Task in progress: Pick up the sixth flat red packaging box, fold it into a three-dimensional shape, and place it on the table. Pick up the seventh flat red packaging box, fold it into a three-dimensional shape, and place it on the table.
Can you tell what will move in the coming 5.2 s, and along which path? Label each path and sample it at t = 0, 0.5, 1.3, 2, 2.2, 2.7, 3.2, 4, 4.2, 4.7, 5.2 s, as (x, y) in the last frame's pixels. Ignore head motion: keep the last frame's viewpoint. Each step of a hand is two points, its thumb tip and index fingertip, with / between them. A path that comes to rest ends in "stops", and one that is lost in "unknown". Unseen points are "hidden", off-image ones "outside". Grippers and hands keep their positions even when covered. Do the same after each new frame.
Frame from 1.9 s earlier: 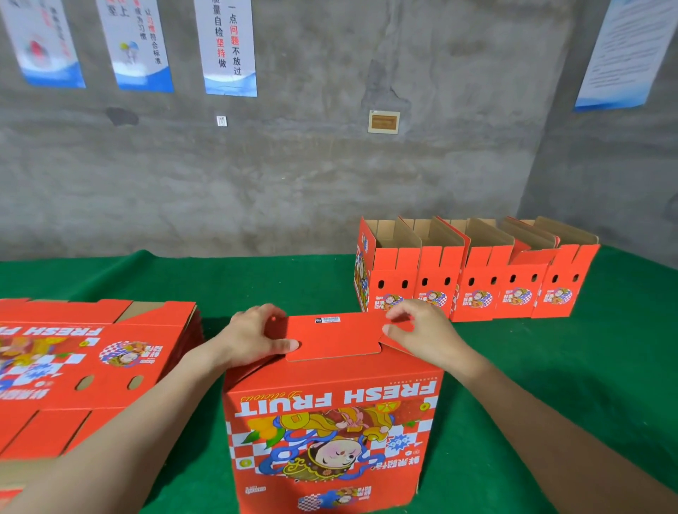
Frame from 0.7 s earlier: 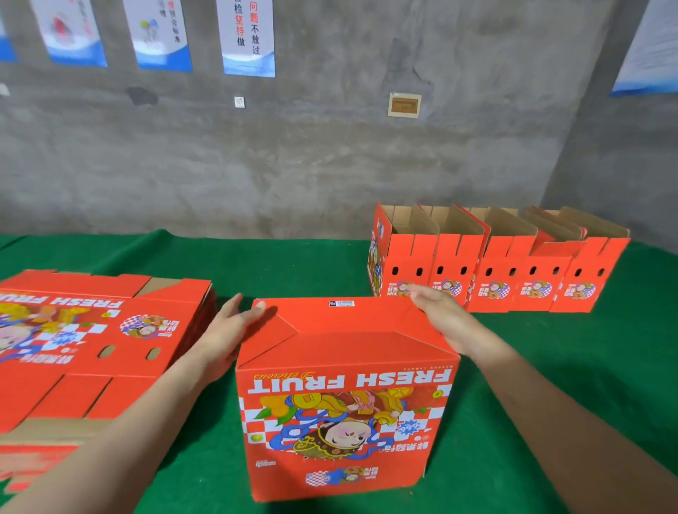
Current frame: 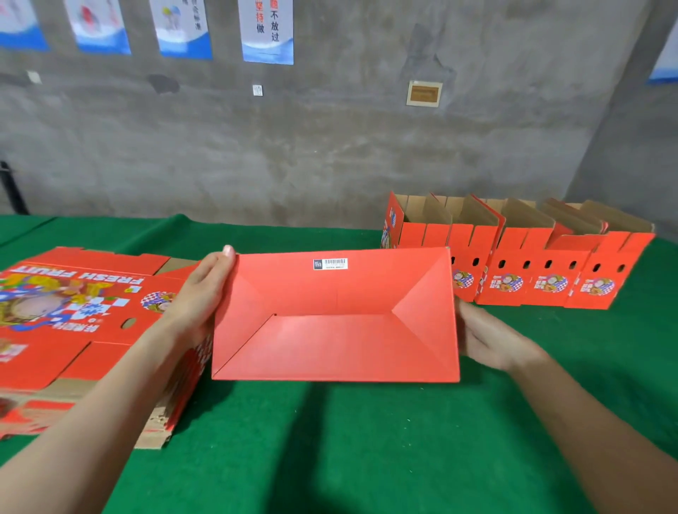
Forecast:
red fruit packaging box: (337, 315) (342, 316) (344, 331) (345, 323) (346, 313) (360, 267) (376, 246) (411, 245) stops
red fruit packaging box: (85, 313) (85, 313) (85, 313) (85, 313) (85, 313) (85, 313) (85, 313) (85, 313) (85, 313) (79, 353) (170, 356)
left hand: (231, 245)/(244, 265) (241, 274)/(253, 268) (316, 313)/(307, 295) (328, 297)/(310, 280) (324, 286)/(312, 273) (335, 238)/(331, 231) (356, 227)/(359, 215) (325, 238)/(318, 235) (308, 270)/(300, 260) (173, 334)/(149, 313) (199, 358)/(198, 336)
right hand: (433, 289)/(412, 306) (429, 331)/(426, 295) (356, 416)/(337, 373) (354, 410)/(336, 363) (350, 397)/(333, 350) (360, 329)/(346, 291) (377, 292)/(363, 260) (392, 280)/(395, 256) (344, 286)/(342, 271) (284, 325)/(284, 330) (253, 324)/(259, 324)

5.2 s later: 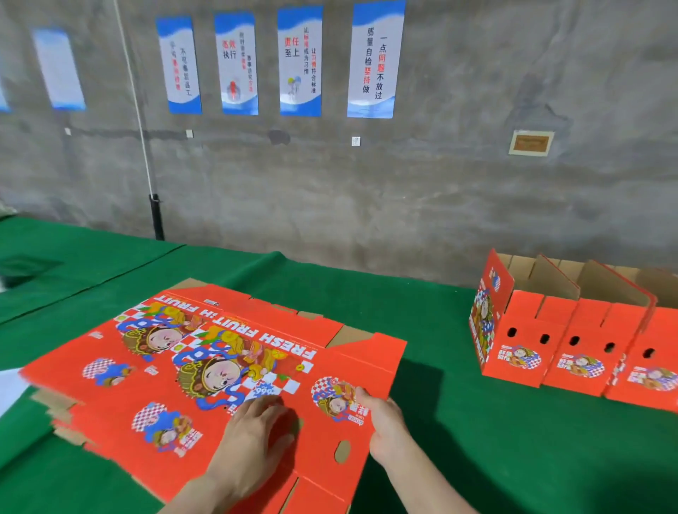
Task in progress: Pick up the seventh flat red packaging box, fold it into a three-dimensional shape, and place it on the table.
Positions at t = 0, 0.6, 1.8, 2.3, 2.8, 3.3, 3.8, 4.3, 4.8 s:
red fruit packaging box: (254, 397) (431, 392) (428, 420) (442, 430) (448, 432) (471, 470) (469, 472) (466, 466) (457, 463)
left hand: (297, 430)/(296, 400) (329, 305)/(320, 302) unknown
right hand: (350, 395)/(355, 394) (617, 424)/(606, 409) (580, 361)/(564, 378) (611, 357)/(603, 387) (638, 400)/(614, 406) (651, 432)/(669, 492) (614, 452)/(648, 426) (535, 417)/(539, 367) (584, 415)/(620, 349)

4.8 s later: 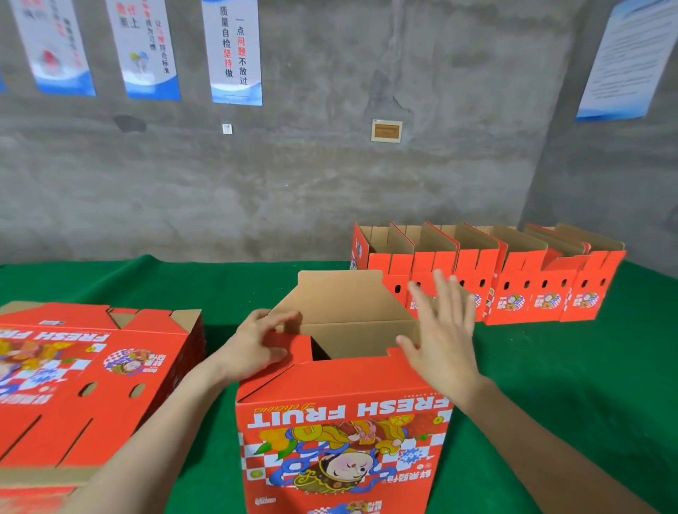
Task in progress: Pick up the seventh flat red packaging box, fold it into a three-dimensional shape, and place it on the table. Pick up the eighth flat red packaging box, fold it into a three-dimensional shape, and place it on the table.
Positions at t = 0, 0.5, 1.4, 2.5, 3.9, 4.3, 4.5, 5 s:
red fruit packaging box: (342, 405) (344, 408) (346, 417) (330, 393) (310, 293) (329, 265) (342, 268) (356, 268)
left hand: (283, 355)/(300, 315) (281, 348)/(286, 314) (312, 362)/(290, 324) (225, 303)/(225, 318) (286, 303)/(288, 282) (301, 289)/(297, 261) (286, 297)/(282, 282) (257, 315)/(258, 314)
right hand: (398, 330)/(412, 278) (406, 354)/(395, 354) (380, 350)/(393, 316) (417, 344)/(402, 339) (322, 379)/(302, 341) (337, 326)/(317, 295) (346, 313)/(335, 289) (369, 309)/(351, 284)

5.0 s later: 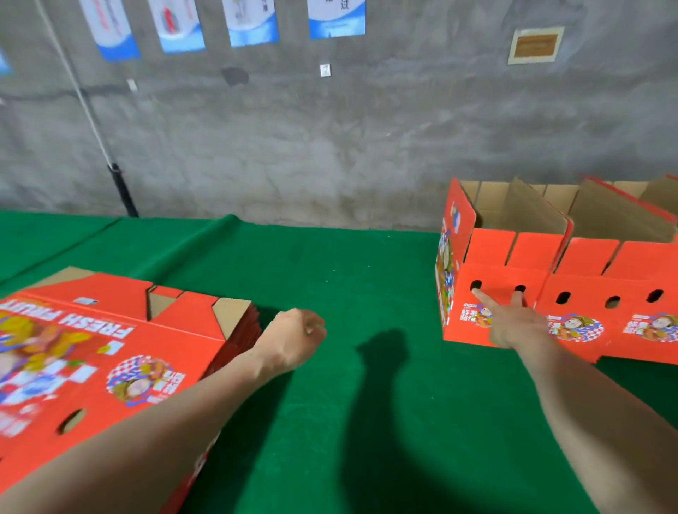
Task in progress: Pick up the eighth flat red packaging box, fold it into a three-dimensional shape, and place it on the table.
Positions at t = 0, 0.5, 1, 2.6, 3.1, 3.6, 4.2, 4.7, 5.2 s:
red fruit packaging box: (500, 265) (527, 253) stops
red fruit packaging box: (79, 366) (48, 391) (118, 424) outside outside outside outside outside outside
left hand: (319, 326)/(322, 321) (119, 369)/(103, 342) (116, 455)/(119, 407) (118, 480)/(225, 417) (180, 397)/(237, 425) unknown
right hand: (506, 330)/(477, 281) (253, 382)/(258, 356) (227, 412)/(233, 418) outside unknown

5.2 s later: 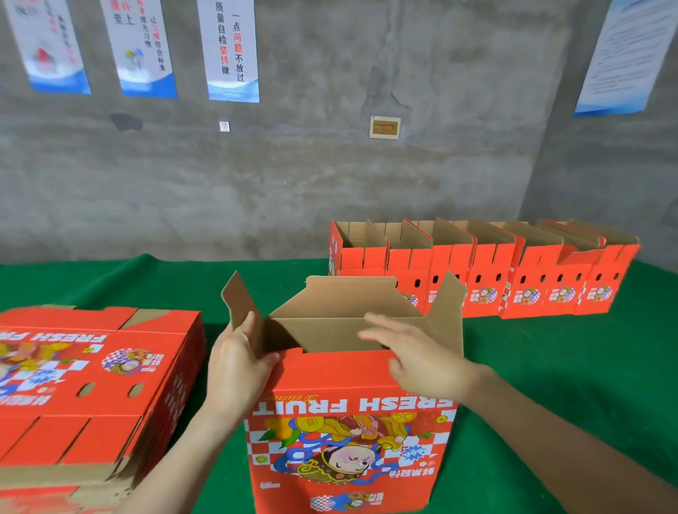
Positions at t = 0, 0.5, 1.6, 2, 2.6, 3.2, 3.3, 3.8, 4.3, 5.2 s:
red fruit packaging box: (350, 403) (352, 398) (353, 413) (351, 410) (351, 412) (333, 359) (337, 337) (331, 369) (309, 341) (320, 272)
left hand: (274, 358)/(254, 316) (296, 323)/(295, 331) (322, 338)/(296, 335) (325, 355)/(306, 313) (284, 330)/(257, 316) (232, 353)/(230, 339) (229, 363)/(233, 340) (292, 354)/(314, 359) (286, 329)/(286, 318) (285, 286)/(285, 266)
right hand: (390, 353)/(357, 323) (353, 352)/(365, 307) (398, 327)/(394, 311) (384, 342)/(387, 309) (428, 326)/(411, 339) (426, 364)/(420, 336) (418, 377)/(426, 320) (346, 437)/(342, 408) (342, 426)/(299, 382) (329, 311)/(304, 285)

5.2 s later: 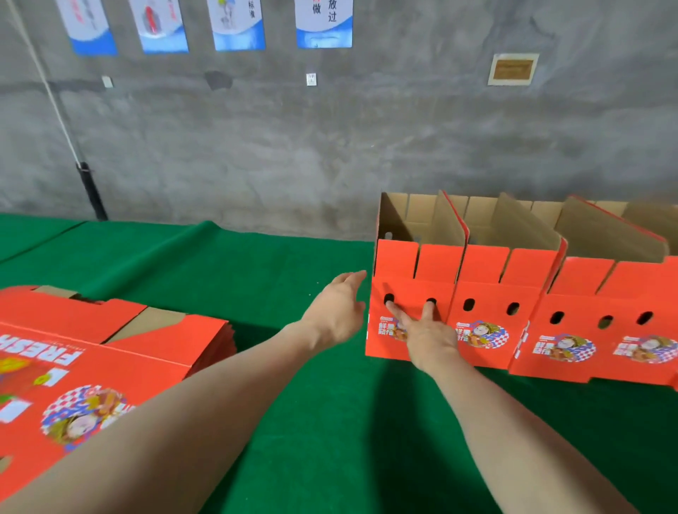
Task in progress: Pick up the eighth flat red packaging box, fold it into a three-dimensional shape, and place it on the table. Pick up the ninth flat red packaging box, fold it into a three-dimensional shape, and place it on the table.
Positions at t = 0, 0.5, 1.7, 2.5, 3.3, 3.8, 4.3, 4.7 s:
red fruit packaging box: (417, 278) (453, 282) (506, 252) stops
red fruit packaging box: (69, 382) (69, 382) (259, 420) outside outside outside outside outside
left hand: (356, 302)/(359, 266) (250, 346)/(256, 324) outside unknown
right hand: (425, 345)/(387, 296) (456, 343)/(428, 301) (449, 484)/(443, 439) unknown

